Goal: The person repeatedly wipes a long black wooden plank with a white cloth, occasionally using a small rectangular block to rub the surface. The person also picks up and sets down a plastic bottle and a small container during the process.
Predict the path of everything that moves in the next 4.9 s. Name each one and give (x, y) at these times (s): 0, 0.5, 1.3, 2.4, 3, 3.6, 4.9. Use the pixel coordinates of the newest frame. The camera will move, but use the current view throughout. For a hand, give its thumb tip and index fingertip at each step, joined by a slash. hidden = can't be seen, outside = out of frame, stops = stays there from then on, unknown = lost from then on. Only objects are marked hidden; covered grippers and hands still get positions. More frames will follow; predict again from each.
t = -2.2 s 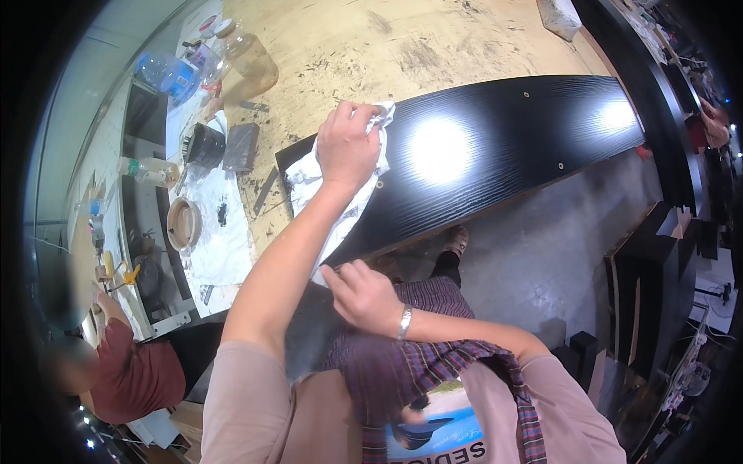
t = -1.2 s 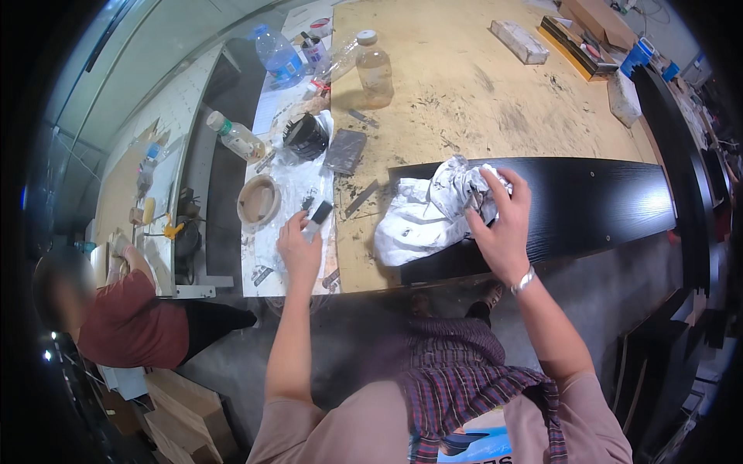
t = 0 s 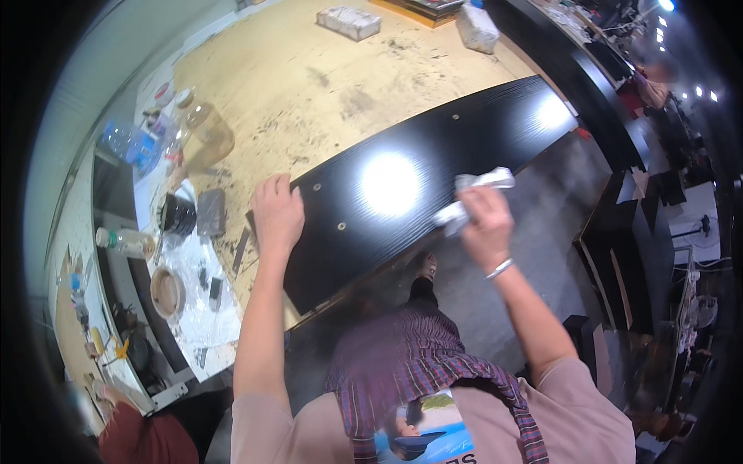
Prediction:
white cloth: (470, 195) (523, 176) (583, 123) (491, 125) (518, 130) (587, 143) (399, 242)
long black wooden plank: (418, 180) (418, 180) (439, 158) (422, 192) (415, 203) stops
left hand: (295, 190)/(287, 176) (291, 193)/(285, 182) (287, 197)/(273, 182) (481, 133)/(475, 112) (491, 126)/(484, 117) (457, 127)/(448, 112) (405, 263)/(389, 246)
right hand: (462, 219)/(451, 205) (512, 182)/(505, 165) (585, 125)/(583, 116) (522, 174)/(510, 158) (514, 161)/(512, 129) (584, 150)/(585, 143) (525, 189)/(506, 158)

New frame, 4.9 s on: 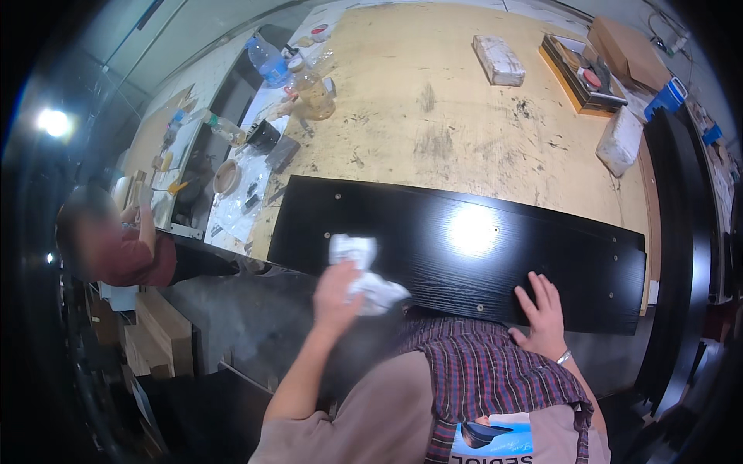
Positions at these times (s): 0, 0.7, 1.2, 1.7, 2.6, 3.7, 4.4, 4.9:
white cloth: (366, 276) (410, 204) (376, 197) (437, 211) (240, 262) (250, 266) (311, 177) (405, 178)
long black wooden plank: (464, 255) (464, 255) (464, 255) (464, 255) (466, 270) (441, 231) (626, 95) (682, 159)
left hand: (358, 293)/(355, 272) (430, 200)/(429, 194) (394, 192)/(393, 185) (453, 205)/(450, 196) (222, 252)/(222, 251) (257, 262)/(243, 253) (319, 185)/(306, 173) (417, 196)/(407, 180)
right hand: (515, 329)/(516, 289) (511, 317)/(500, 279) (512, 316)/(500, 279) (514, 318)/(502, 281) (550, 271)/(557, 264) (555, 201)/(567, 217) unknown

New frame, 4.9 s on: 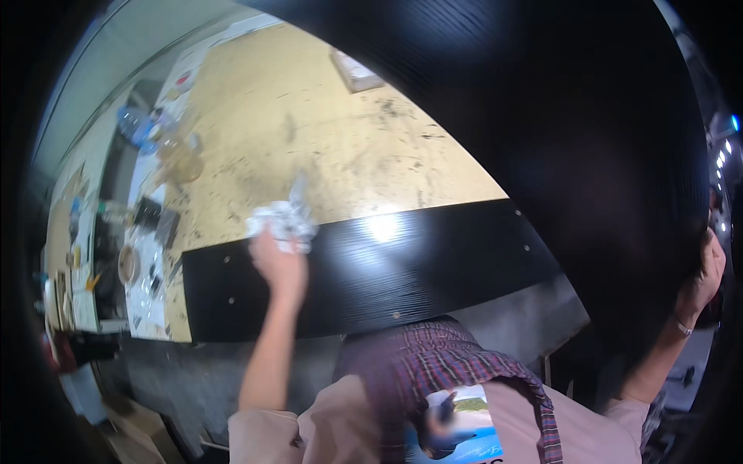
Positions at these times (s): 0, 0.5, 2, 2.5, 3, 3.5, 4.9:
white cloth: (282, 223) (512, 194) (215, 401) (235, 393) (269, 289) (217, 349) (251, 331)
long black wooden plank: (580, 116) (629, 184) (355, 262) (354, 271) (364, 274) (372, 276) (174, 317)
left hand: (298, 238)/(285, 225) (508, 197)/(510, 182) (220, 427)/(209, 417) (232, 410)/(218, 395) (319, 296)/(304, 271) (195, 322)/(180, 315) (260, 339)/(257, 316)
right hand: (708, 231)/(694, 219) (730, 302)/(733, 288) (477, 199)/(493, 212) (409, 207)/(417, 201) (467, 201)/(479, 176) (547, 216)/(557, 224) (162, 293)/(159, 292)

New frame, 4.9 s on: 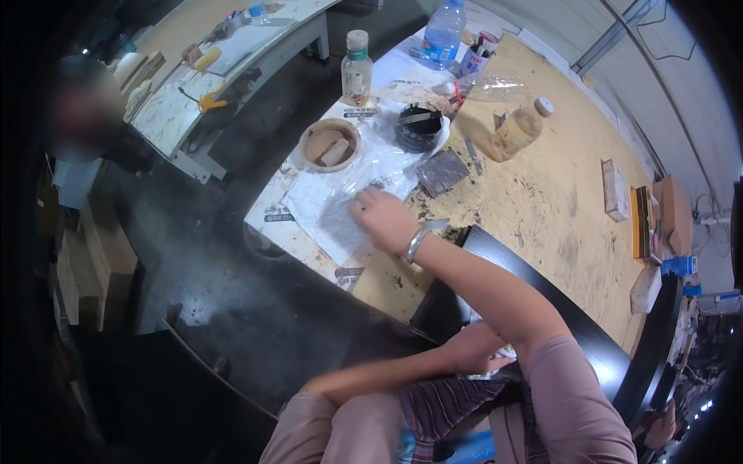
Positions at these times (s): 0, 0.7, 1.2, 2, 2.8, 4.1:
white cloth: (488, 348) (495, 321) (301, 325) (329, 373) (337, 354) (337, 323)
small grey and black rectangular block: hidden (435, 177) (465, 272) (431, 311) (484, 212) (515, 248)
left hand: (502, 363)/(512, 343) (503, 362)/(522, 340) (263, 320)/(253, 295) (300, 362)/(291, 347) (312, 338)/(305, 323) (323, 298)/(319, 282)
right hand: (367, 222)/(359, 216) (439, 179)/(442, 174) (473, 284)/(472, 265) (443, 311)/(434, 299) (491, 217)/(488, 206) (510, 251)/(518, 254)

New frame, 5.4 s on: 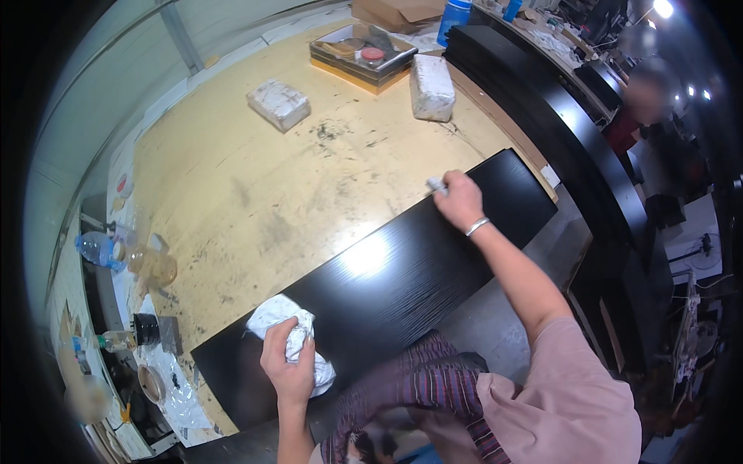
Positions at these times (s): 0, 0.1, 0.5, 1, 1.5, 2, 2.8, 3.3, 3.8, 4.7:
white cloth: (293, 336) (302, 331) (328, 316) (480, 197) (376, 235) (377, 234) (376, 236) (376, 236) (376, 238) (369, 245)
small grey and black rectangular block: (438, 186) (466, 169) (519, 143) (521, 145) (512, 141) (509, 145) (507, 149) (566, 224) (548, 225) (527, 241)
left hand: (306, 340)/(295, 321) (320, 328)/(310, 310) (334, 309)/(322, 291) (517, 223)/(524, 193) (379, 233)/(385, 207) (382, 234)/(387, 208) (382, 231)/(383, 208) (379, 230)/(380, 208) (379, 225)/(380, 205) (367, 221)/(364, 201)
right hand: (437, 190)/(445, 188) (466, 173)/(472, 169) (517, 146)/(522, 147) (519, 146)/(522, 150) (510, 143)/(516, 143) (512, 149)/(514, 145) (506, 152)/(512, 153) (563, 224)/(568, 225) (547, 229)/(552, 221) (527, 246)/(532, 235)

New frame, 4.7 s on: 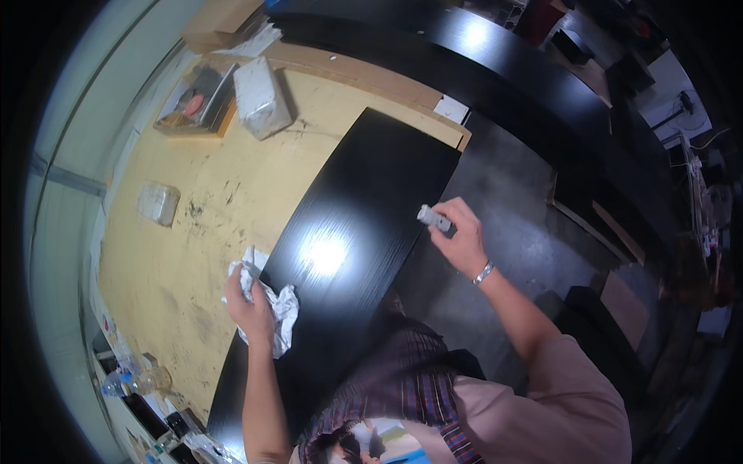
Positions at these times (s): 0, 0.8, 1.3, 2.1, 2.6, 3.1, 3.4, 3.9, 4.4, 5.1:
white cloth: (265, 304) outside outside (228, 460) (243, 452) (297, 401) (245, 416) (384, 176) (334, 169) (451, 139)
small grey and black rectangular block: (434, 219) (326, 391) (280, 452) (271, 458) (238, 456) (229, 462) (229, 462) (229, 462) hidden hidden
left hand: (252, 283)/(240, 267) outside outside outside/(248, 462) (243, 461)/(233, 460) (228, 463)/(221, 459) (230, 454)/(222, 449) (245, 395)/(223, 388) (241, 405)/(224, 396) (237, 404)/(222, 397)
right hand: (435, 226)/(435, 211) (326, 398)/(322, 393) (285, 456)/(280, 455) outside/(265, 455) (261, 455)/(232, 445) (317, 411)/(299, 403) (262, 431)/(242, 422) (384, 198)/(377, 177) (343, 187)/(327, 174) (458, 163)/(447, 145)

